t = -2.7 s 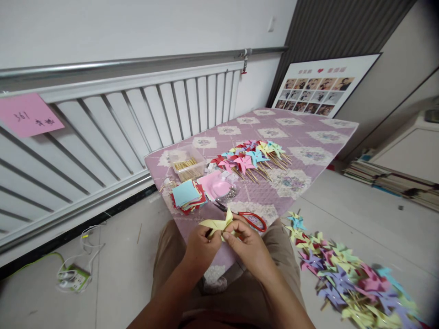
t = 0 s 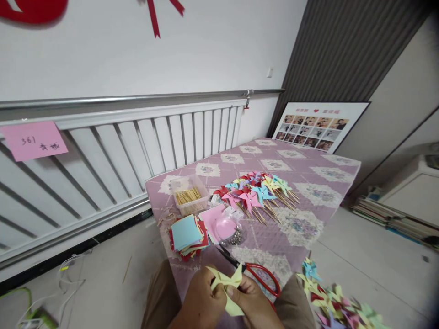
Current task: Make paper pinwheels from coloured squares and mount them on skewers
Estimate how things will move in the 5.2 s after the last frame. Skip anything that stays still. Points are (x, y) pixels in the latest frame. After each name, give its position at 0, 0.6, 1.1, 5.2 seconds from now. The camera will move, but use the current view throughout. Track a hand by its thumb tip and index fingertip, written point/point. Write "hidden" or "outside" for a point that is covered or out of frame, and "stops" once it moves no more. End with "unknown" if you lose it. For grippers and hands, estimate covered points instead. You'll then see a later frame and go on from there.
left hand: (216, 287)/(220, 281) (221, 284)/(228, 282) (221, 279)/(223, 284) unknown
right hand: (227, 291)/(220, 282) (228, 283)/(224, 278) (224, 276)/(219, 271) (187, 193)/(190, 191)

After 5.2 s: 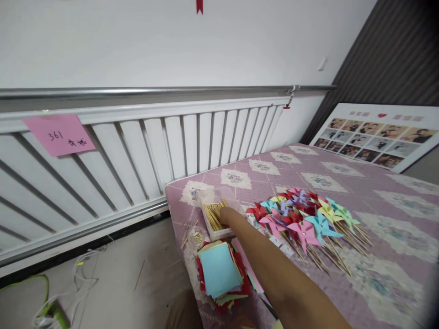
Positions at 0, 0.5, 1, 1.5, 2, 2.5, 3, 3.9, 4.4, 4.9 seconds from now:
wooden skewer: hidden hidden (249, 237) outside outside outside outside outside outside outside
right hand: (216, 212)/(219, 208) (216, 205)/(218, 202) (251, 245)/(252, 254) outside outside outside outside outside outside outside

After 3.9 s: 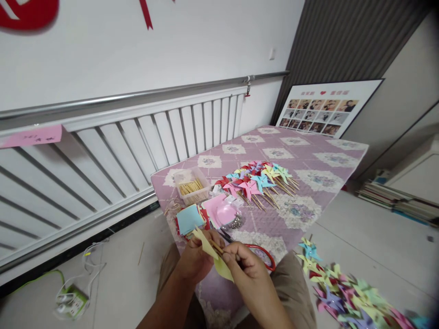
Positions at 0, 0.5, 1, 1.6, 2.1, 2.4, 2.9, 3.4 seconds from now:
yellow paper pinwheel: (213, 255) (214, 254) (214, 254) (211, 254) (210, 253) (210, 253) (212, 254) (218, 237)
wooden skewer: (219, 249) (220, 249) (218, 249) (216, 249) (215, 249) (215, 249) (220, 253) (224, 258)
left hand: (211, 249)/(209, 249) (211, 245)/(209, 247) (209, 247)/(209, 249) (208, 248)/(205, 249) (207, 248)/(205, 250) (207, 247)/(205, 250) (208, 245)/(207, 248) (217, 235)/(218, 231)

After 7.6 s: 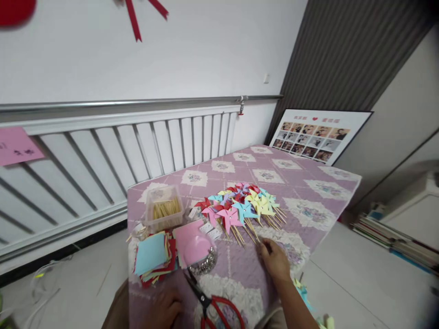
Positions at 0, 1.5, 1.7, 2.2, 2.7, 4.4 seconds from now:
wooden skewer: (255, 234) (237, 241) (237, 241) (237, 241) (237, 241) hidden
light blue paper square: (151, 253) (151, 253) (151, 253) (150, 250) (150, 250) (166, 317)
right hand: (262, 244)/(261, 242) outside/(155, 316) outside/(155, 319) outside/(155, 319) outside/(155, 318) (172, 322)/(176, 310)

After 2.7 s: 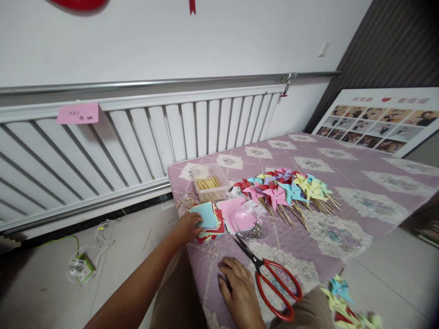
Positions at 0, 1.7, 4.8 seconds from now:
light blue paper square: (205, 216) (237, 264) (229, 248)
red-handled scissors: (265, 271) (265, 271) outside
left hand: (202, 229)/(203, 223) (224, 258)/(227, 255) (223, 245)/(222, 244)
right hand: (224, 277)/(218, 268) (244, 270)/(242, 263) (253, 328)/(243, 314)

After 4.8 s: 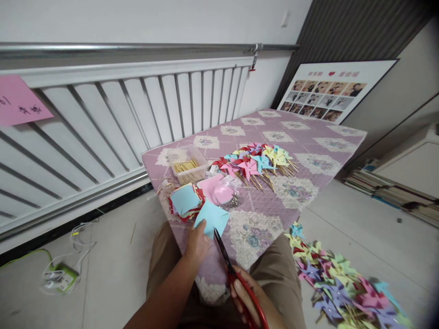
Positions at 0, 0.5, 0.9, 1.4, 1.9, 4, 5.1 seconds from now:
light blue paper square: (212, 219) (213, 220) (214, 221) (215, 221) (215, 222) (212, 222) (228, 245)
red-handled scissors: (235, 279) (235, 275) (236, 276) (235, 275) (235, 275) (266, 269) (254, 247)
right hand: (235, 278)/(228, 269) (233, 274)/(228, 267) (234, 275)/(229, 268) (235, 278)/(229, 268) (233, 280)/(228, 267) (263, 270)/(254, 262) (239, 248)/(242, 229)

